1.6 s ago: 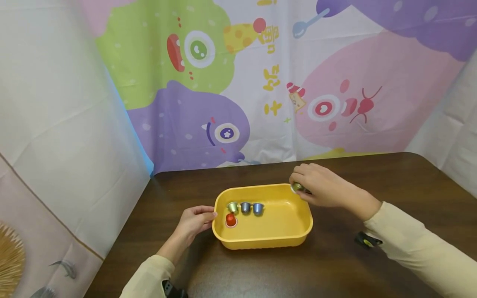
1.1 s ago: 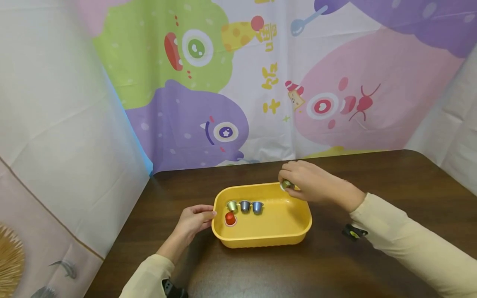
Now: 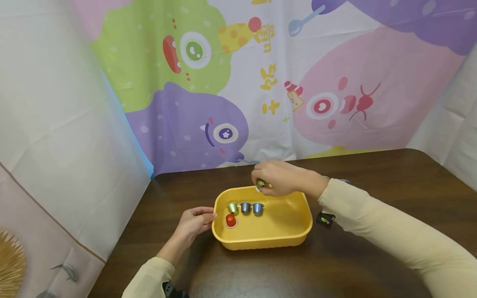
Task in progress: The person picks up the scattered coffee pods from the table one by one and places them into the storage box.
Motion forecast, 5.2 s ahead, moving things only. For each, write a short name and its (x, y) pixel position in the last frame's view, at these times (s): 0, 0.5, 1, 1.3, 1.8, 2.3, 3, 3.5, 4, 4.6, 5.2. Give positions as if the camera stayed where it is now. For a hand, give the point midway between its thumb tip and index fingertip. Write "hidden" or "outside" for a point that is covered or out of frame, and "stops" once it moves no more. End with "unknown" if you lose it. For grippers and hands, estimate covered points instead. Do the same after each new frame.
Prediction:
olive green coffee pod: (260, 185) (249, 191) (240, 205) (241, 211) (244, 219) stops
right hand: (256, 186) (245, 192) (237, 205) (237, 209) (239, 207) (251, 197) (283, 190) (314, 191) (332, 193) (349, 197) (360, 202)

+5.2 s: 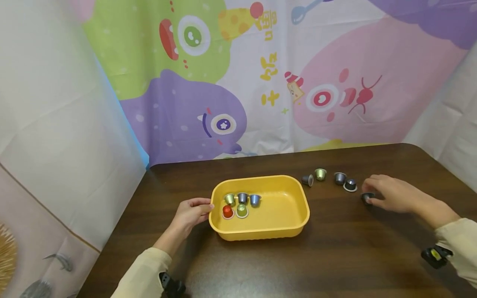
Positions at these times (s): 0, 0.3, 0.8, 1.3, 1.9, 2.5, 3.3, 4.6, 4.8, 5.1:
blue-gray metallic coffee pod: (367, 198) (369, 199) (368, 198) (359, 193) (351, 190) (342, 186) (326, 179) (309, 171) (300, 169) (289, 168)
right hand: (356, 196) (358, 198) (355, 198) (346, 192) (338, 189) (328, 185) (315, 179) (298, 172) (292, 170) (281, 169)

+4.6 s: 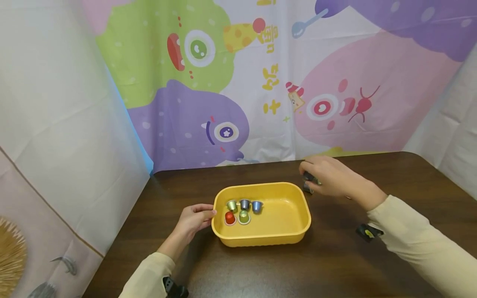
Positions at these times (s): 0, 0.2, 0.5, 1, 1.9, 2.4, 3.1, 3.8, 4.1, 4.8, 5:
blue-gray metallic coffee pod: (309, 176) (301, 175) (291, 173) (278, 173) (257, 179) (252, 191) (251, 208) (254, 216) stops
right hand: (299, 178) (293, 176) (282, 175) (270, 174) (251, 182) (246, 193) (249, 209) (249, 202) (258, 192) (283, 182) (288, 181)

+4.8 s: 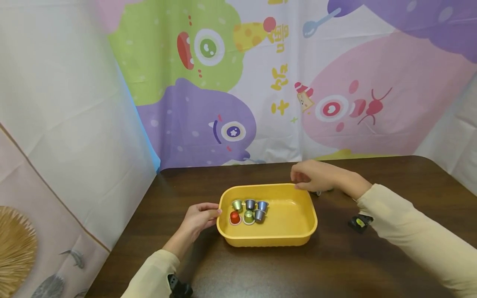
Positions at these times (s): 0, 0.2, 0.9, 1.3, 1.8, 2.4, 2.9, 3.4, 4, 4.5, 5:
right hand: (290, 183) (294, 182) (306, 184) (310, 187) (306, 191) (302, 192) (305, 191) (305, 188) stops

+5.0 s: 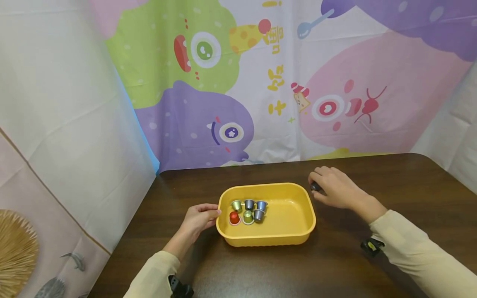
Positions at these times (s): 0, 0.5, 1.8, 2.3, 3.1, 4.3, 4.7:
dark gray coffee pod: (316, 187) (312, 185) (281, 181) (270, 185) (266, 198) (271, 205) (271, 205)
right hand: (306, 186) (302, 185) (273, 183) (263, 187) (264, 198) (262, 199) (273, 190)

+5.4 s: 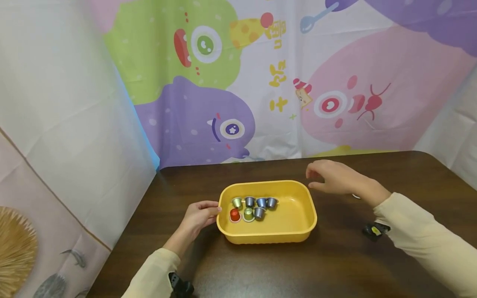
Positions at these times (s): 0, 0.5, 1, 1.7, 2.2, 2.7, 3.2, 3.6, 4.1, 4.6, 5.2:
dark navy coffee pod with white rim: (357, 195) (357, 195) (357, 195) (358, 192) (360, 193) (360, 194) (355, 191) (347, 190) (339, 192) (331, 190) (324, 189)
right hand: (304, 182) (323, 181) (338, 180) (347, 188) (349, 191) (348, 192) (344, 189) (337, 190) (329, 191) (323, 190) (315, 188)

